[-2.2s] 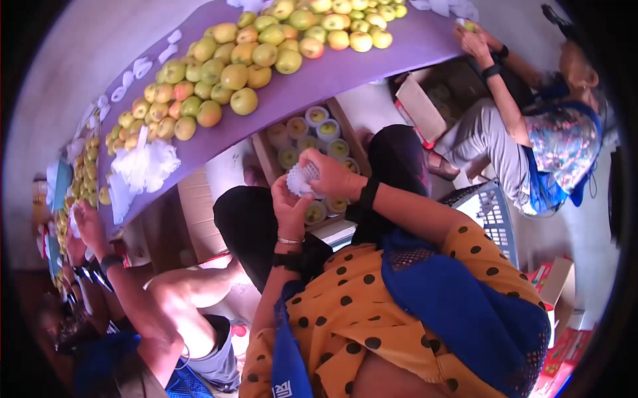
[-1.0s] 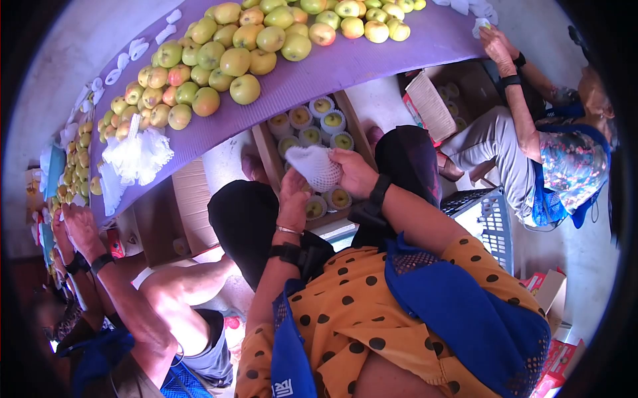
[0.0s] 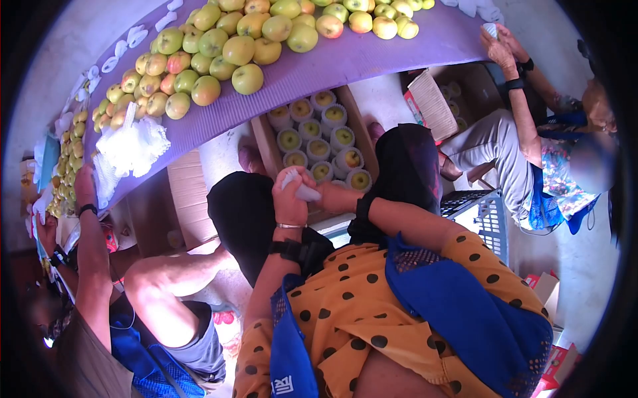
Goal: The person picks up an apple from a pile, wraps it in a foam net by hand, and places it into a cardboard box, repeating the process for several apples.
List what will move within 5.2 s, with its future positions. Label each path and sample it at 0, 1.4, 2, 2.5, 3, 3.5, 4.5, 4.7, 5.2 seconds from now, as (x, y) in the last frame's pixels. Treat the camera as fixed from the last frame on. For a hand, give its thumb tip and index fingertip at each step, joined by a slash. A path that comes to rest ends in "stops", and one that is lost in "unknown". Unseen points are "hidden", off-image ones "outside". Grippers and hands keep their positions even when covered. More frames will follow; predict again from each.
white foam net: (301, 186) (316, 176) (319, 175) (314, 177) (306, 171) (301, 165) (300, 173) stops
yellow-green apple: (238, 50) (238, 50) (238, 50) (238, 50) (238, 50) (244, 27) (315, 140) (327, 147) (319, 180)
left hand: (298, 174)/(301, 170) (298, 172)/(304, 166) (308, 180)/(307, 174) (302, 173)/(302, 174) (288, 168)/(288, 173) (286, 166)/(286, 166) (289, 173)/(287, 175) (291, 174)/(288, 175) (298, 171)/(294, 174)
right hand: (310, 211)/(309, 205) (315, 188)/(321, 183) (319, 188)/(324, 182) (319, 190)/(325, 183) (294, 116)/(297, 95) (237, 51)/(216, 45) (317, 164)/(304, 127) (333, 162)/(320, 135) (332, 176)/(313, 167)

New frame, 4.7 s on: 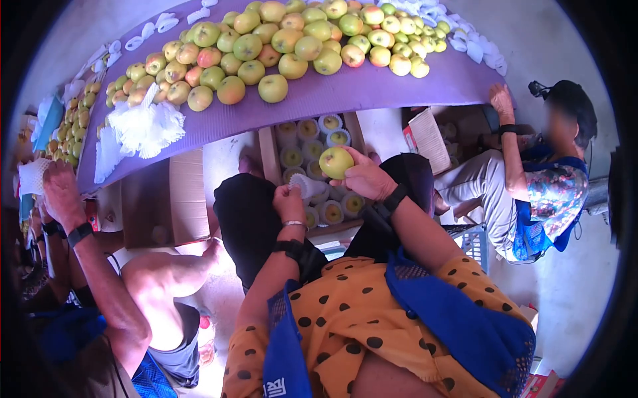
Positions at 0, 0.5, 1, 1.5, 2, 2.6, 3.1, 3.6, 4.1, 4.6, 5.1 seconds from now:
white foam net: (307, 187) (307, 183) (318, 178) (319, 175) (322, 179) (319, 178) (317, 177) (322, 179) (327, 177) (317, 179) (308, 180)
yellow-green apple: (336, 162) (324, 193) (327, 185) (327, 179) (321, 185) (316, 181) (312, 181) (316, 185) (319, 183) (313, 186) (305, 177)
left hand: (297, 184)/(293, 185) (304, 183)/(299, 185) (309, 182)/(308, 182) (319, 187)/(316, 186) (322, 189)/(312, 181) (316, 185)/(303, 175) (314, 182)/(310, 172) (311, 179)/(314, 172) (318, 182)/(314, 170) (312, 180)/(311, 171) (290, 179)/(304, 168)
right hand: (345, 173)/(335, 148) (341, 186)/(322, 178) (332, 188)/(327, 179) (327, 193)/(333, 174) (330, 194)/(324, 172) (336, 171)/(335, 169) (332, 184)/(325, 184) (338, 165)/(341, 165) (335, 168)/(334, 165) (326, 181)/(322, 173) (322, 206)/(324, 201)

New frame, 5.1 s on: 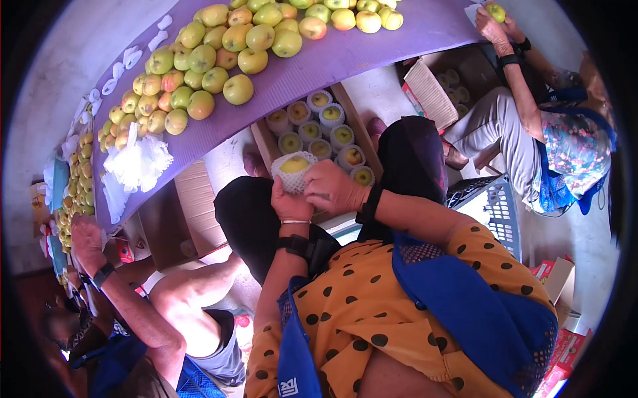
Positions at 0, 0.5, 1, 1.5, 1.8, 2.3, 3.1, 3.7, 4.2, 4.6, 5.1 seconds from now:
white foam net: (294, 174) (308, 179) (305, 176) (309, 184) (325, 199) (315, 131) (326, 177) stops
yellow-green apple: (294, 169) (311, 177) (305, 173) (309, 182) (326, 199) (315, 130) (327, 176) stops
left hand: (277, 176)/(290, 161) (292, 179)/(298, 162) (284, 178)/(293, 162) (287, 172)/(303, 164) (309, 171)/(332, 176) (258, 181)/(268, 178) (240, 156)/(251, 155) (246, 151)/(254, 151) (247, 151)/(258, 150) stops
right hand: (311, 198)/(312, 193) (320, 164)/(319, 159) (322, 159)/(320, 164) (326, 165)/(320, 151) (333, 206)/(311, 188) (311, 125)/(314, 121) (327, 179)/(317, 165) (329, 177)/(316, 171) (328, 178)/(314, 167) (326, 169)/(312, 160) (329, 173)/(314, 172)

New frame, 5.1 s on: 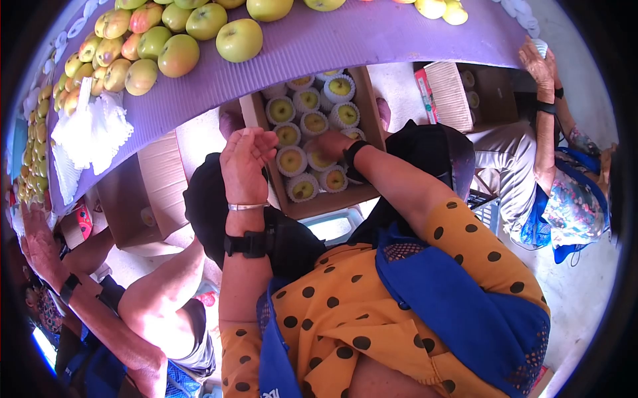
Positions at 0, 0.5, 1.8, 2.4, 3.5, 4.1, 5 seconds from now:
white foam net: (320, 157) (321, 156) (318, 137) stops
yellow-green apple: (320, 157) (321, 156) (318, 137) stops
white foam net: hidden hidden hidden hidden (313, 181) (340, 160) (315, 183)
left hand: (246, 131)/(260, 131) (246, 132)/(261, 132) (276, 124)/(282, 129) (275, 133)/(280, 138) (289, 178)/(291, 163) (314, 179)/(311, 154) (311, 166)/(316, 165)
right hand: (325, 156)/(307, 151) (327, 156)/(307, 145) (456, 252)/(456, 251) (436, 232)/(434, 233) (325, 184)/(318, 168) (359, 146)/(344, 148) (313, 208)/(307, 197)

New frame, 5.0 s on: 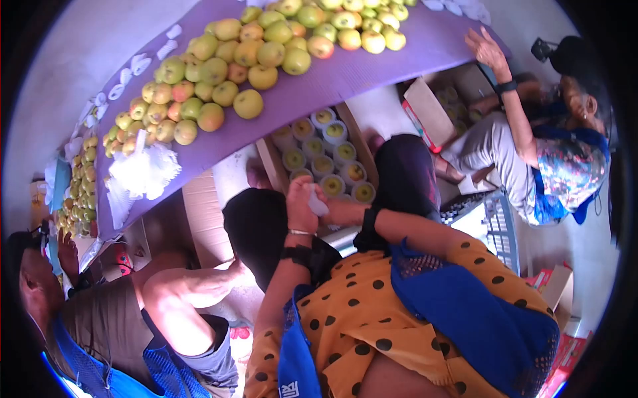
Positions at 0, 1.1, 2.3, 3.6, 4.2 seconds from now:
white foam net: (316, 200) hidden (326, 194) (310, 185) (316, 191)
yellow-green apple: (248, 103) (248, 103) (248, 103) (245, 105) (316, 140)
left hand: (307, 183)/(311, 183) (327, 202)/(325, 216) (312, 190)/(316, 189) (294, 181)/(296, 184) (300, 185)/(302, 188)
right hand: (320, 223)/(316, 216) (311, 218)/(317, 217) (329, 202)/(330, 195) (237, 121)/(249, 94) (336, 133)/(301, 135)

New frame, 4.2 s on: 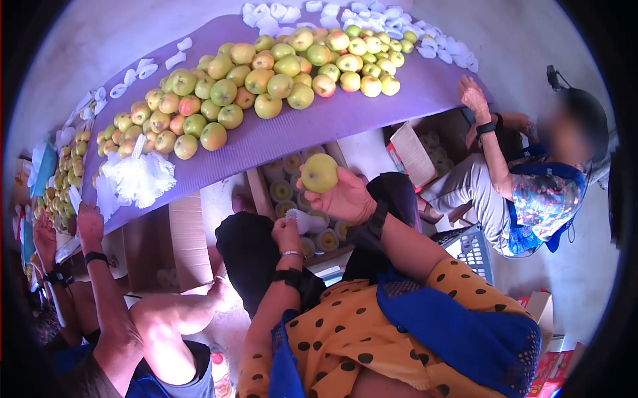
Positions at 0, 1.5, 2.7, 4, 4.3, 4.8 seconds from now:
white foam net: (305, 222) (291, 217) (309, 211) (305, 205) (301, 209) (313, 213)
yellow-green apple: (319, 172) (321, 202) (314, 215) (304, 215) (298, 217) (308, 219)
left hand: (291, 215)/(292, 218) (287, 215)/(283, 218) (305, 217)/(303, 217) (302, 218)/(290, 205) (302, 216)/(291, 206) (305, 216)/(304, 207)
right hand: (340, 167)/(307, 167) (329, 214)/(317, 198) (317, 226)/(321, 207) (321, 213)/(318, 208) (321, 214)/(319, 204) (328, 196)/(330, 200)

